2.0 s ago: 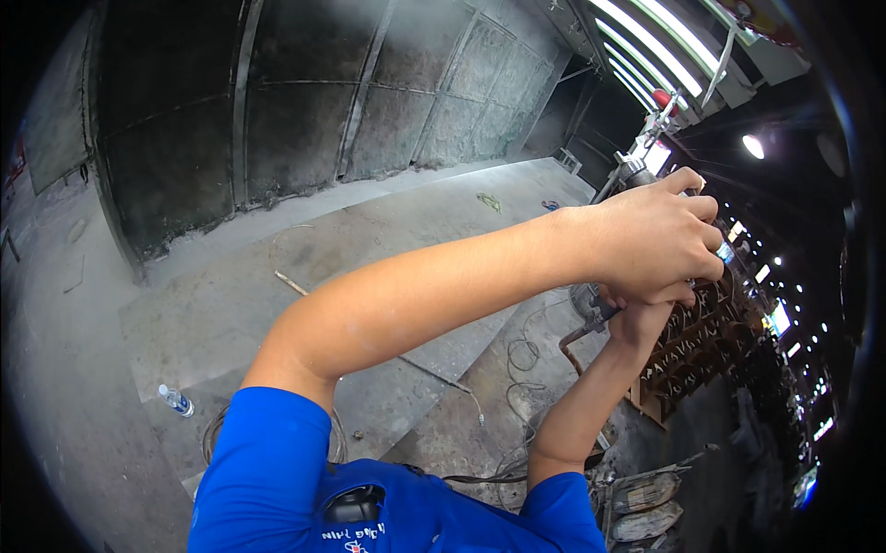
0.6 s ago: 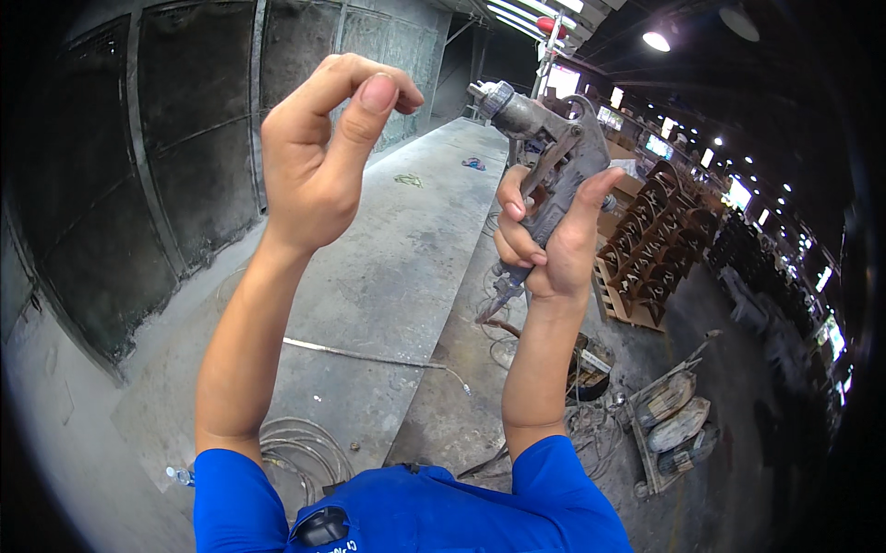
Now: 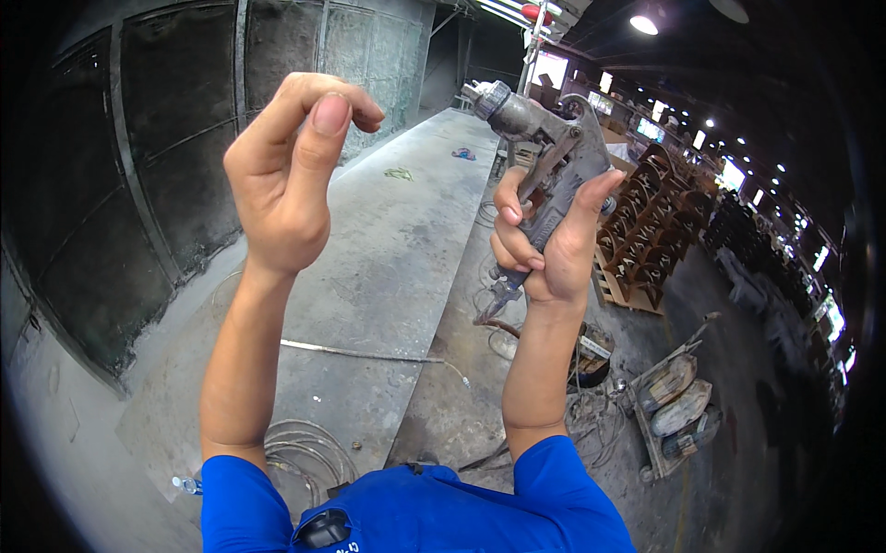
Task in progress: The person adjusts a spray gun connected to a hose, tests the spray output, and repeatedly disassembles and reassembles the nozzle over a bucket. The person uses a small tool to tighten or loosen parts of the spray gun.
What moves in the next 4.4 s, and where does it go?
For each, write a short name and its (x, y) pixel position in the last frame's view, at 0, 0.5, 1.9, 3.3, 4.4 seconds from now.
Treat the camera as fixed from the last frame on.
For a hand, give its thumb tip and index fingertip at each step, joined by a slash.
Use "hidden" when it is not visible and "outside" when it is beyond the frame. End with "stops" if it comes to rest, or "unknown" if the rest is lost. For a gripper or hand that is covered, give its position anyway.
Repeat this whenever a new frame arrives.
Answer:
grey metal spray gun: (561, 155) (395, 313) (468, 367) (527, 354) (530, 362)
grey fluid hose: hidden (458, 305) (509, 411) (552, 407) (552, 404)
left hand: (342, 101)/(374, 117) (409, 363)/(395, 362) (453, 362)/(454, 370) (529, 351)/(524, 361) (533, 360)/(528, 372)
right hand: (631, 178)/(507, 195) (389, 325)/(398, 297) (516, 407)/(512, 398) (617, 406)/(615, 407) (586, 448)/(588, 451)

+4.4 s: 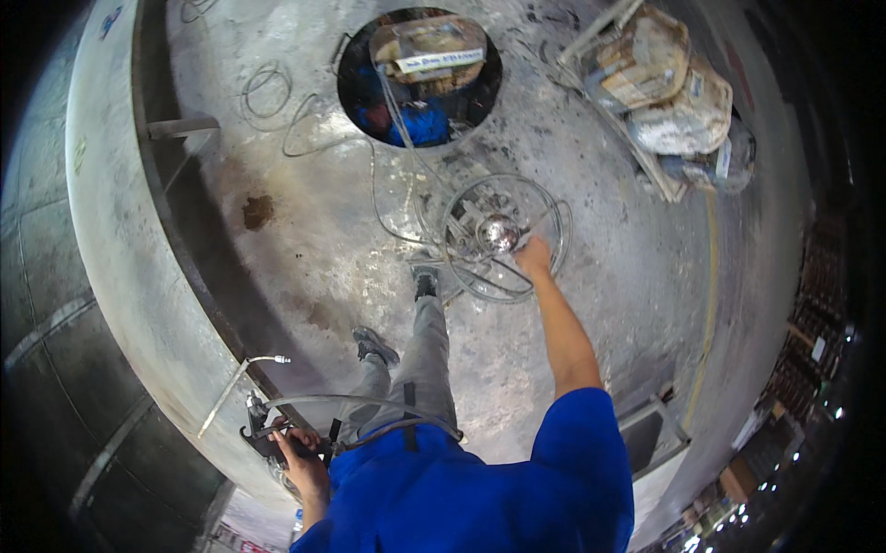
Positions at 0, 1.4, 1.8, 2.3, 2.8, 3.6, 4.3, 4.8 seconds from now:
grey metal spray gun: (273, 435) (225, 229) (277, 102) (341, 53) (356, 60) (360, 61) stops
grey fluid hose: (360, 401) (337, 249) (375, 124) (421, 79) (422, 78) (429, 81) (430, 85) (433, 95)
left hand: (272, 433)/(288, 424) (212, 264)/(201, 256) (258, 117)/(251, 129) (326, 57)/(319, 69) (346, 61)/(337, 70) stops
right hand: (517, 250)/(525, 245) (239, 249)/(245, 230) (272, 125)/(290, 108) (336, 71)/(351, 64) (353, 71)/(361, 76) (359, 78)/(366, 80) stops

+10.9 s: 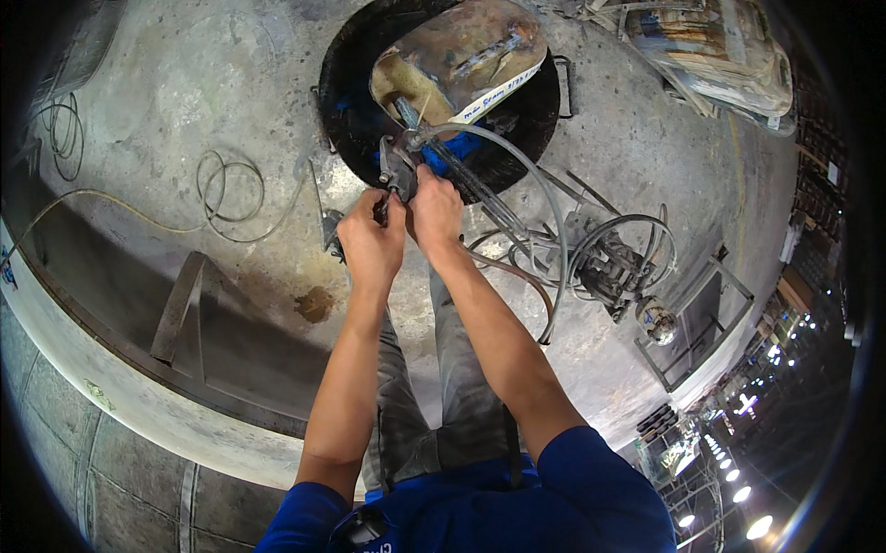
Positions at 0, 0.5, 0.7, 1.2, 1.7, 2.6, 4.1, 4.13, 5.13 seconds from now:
grey metal spray gun: (399, 166) (409, 163) (419, 157) (438, 142) (457, 134) (492, 138) (507, 135) stops
grey fluid hose: (548, 191) (548, 176) (550, 162) (549, 159) (539, 153) (547, 231) (554, 244) (555, 244) (551, 234)
small metal tool: (383, 207) (264, 346) (243, 377) (243, 433) (236, 438) (513, 136) (516, 135) (513, 136) (507, 131)
left hand: (394, 194)/(386, 198) (304, 284)/(304, 282) (240, 376)/(240, 374) (242, 430)/(242, 432) (233, 431)/(228, 439) (504, 180)/(508, 187) (516, 184)/(518, 185) stops
right hand: (412, 190)/(419, 182) (417, 188)/(425, 177) (421, 184)/(432, 177) (421, 158)/(445, 176) (442, 146)/(456, 167) (491, 132)/(501, 137) (514, 141)/(521, 147) (511, 142)/(518, 147) (504, 137)/(514, 138)

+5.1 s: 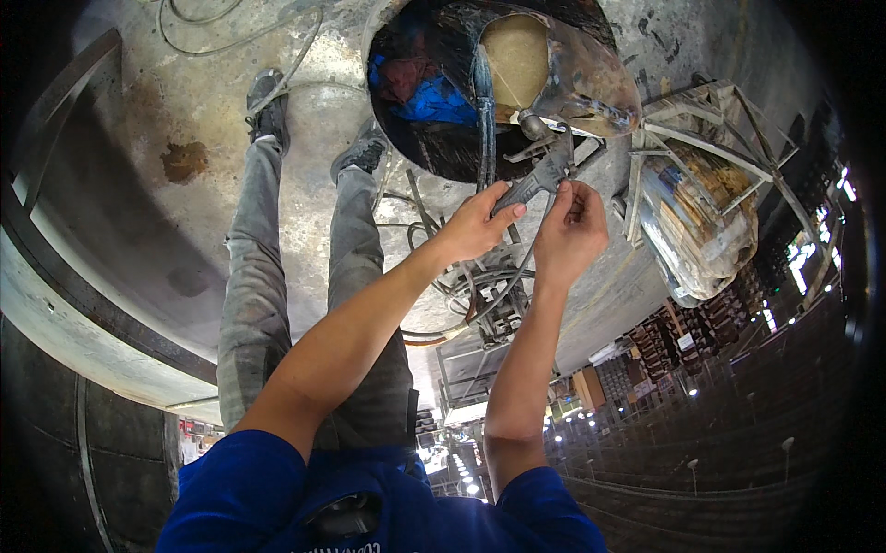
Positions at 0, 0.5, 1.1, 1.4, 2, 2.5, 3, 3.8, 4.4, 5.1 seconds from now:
grey metal spray gun: (548, 167) (548, 169) (550, 167) (550, 166) (552, 168) (552, 169) (547, 166) (544, 168) (529, 153) (528, 145)
grey fluid hose: (518, 271) (516, 272) (518, 268) (517, 268) (518, 268) (519, 268) (519, 274) (521, 231) (517, 219) (562, 159)
small metal tool: (570, 180) (568, 181) (570, 181) (570, 181) (571, 184) (571, 186) (570, 183) (569, 183) (557, 171) (551, 163)
left hand: (524, 209)/(514, 206) (523, 210)/(514, 205) (523, 208)/(514, 201) (524, 208)/(513, 198) (525, 210)/(511, 194) (526, 210)/(510, 191) (521, 207)/(514, 210) (519, 205)/(509, 203) (517, 188)/(498, 191) (517, 182)/(504, 184)
right hand: (567, 183)/(566, 187) (565, 185)/(565, 190) (566, 188)/(565, 192) (563, 187)/(563, 192) (566, 190)/(567, 193) (570, 190)/(567, 198) (567, 188)/(565, 193) (560, 184)/(561, 192) (552, 181)/(551, 193) (540, 166)/(537, 179)

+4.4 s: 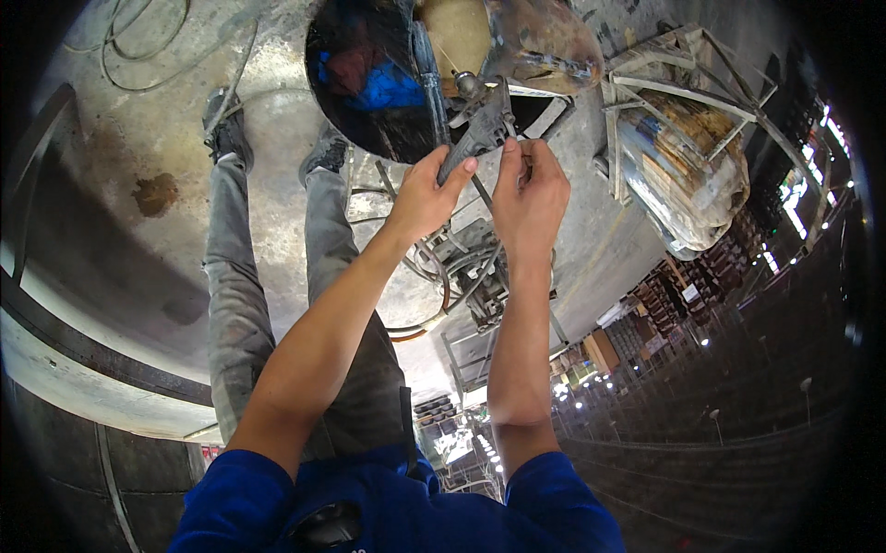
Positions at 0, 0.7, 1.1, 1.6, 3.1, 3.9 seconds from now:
grey metal spray gun: (485, 122) (482, 114) (466, 111) (459, 104) (404, 113) (406, 100)
grey fluid hose: (483, 194) (522, 123) (521, 125) (537, 163) (518, 203) (518, 197)
small metal tool: (515, 135) (508, 128) (488, 150) hidden (295, 208) (377, 151)
left hand: (477, 161)/(460, 168) (476, 155)/(466, 159) (458, 166)/(456, 147) (445, 168)/(448, 144) (317, 201)/(310, 201) (390, 144)/(370, 159)
right hand: (510, 147)/(512, 160) (496, 133)/(496, 147) (472, 128)/(480, 147) (417, 116)/(439, 109) (378, 154)/(427, 118) (376, 140)/(419, 113)

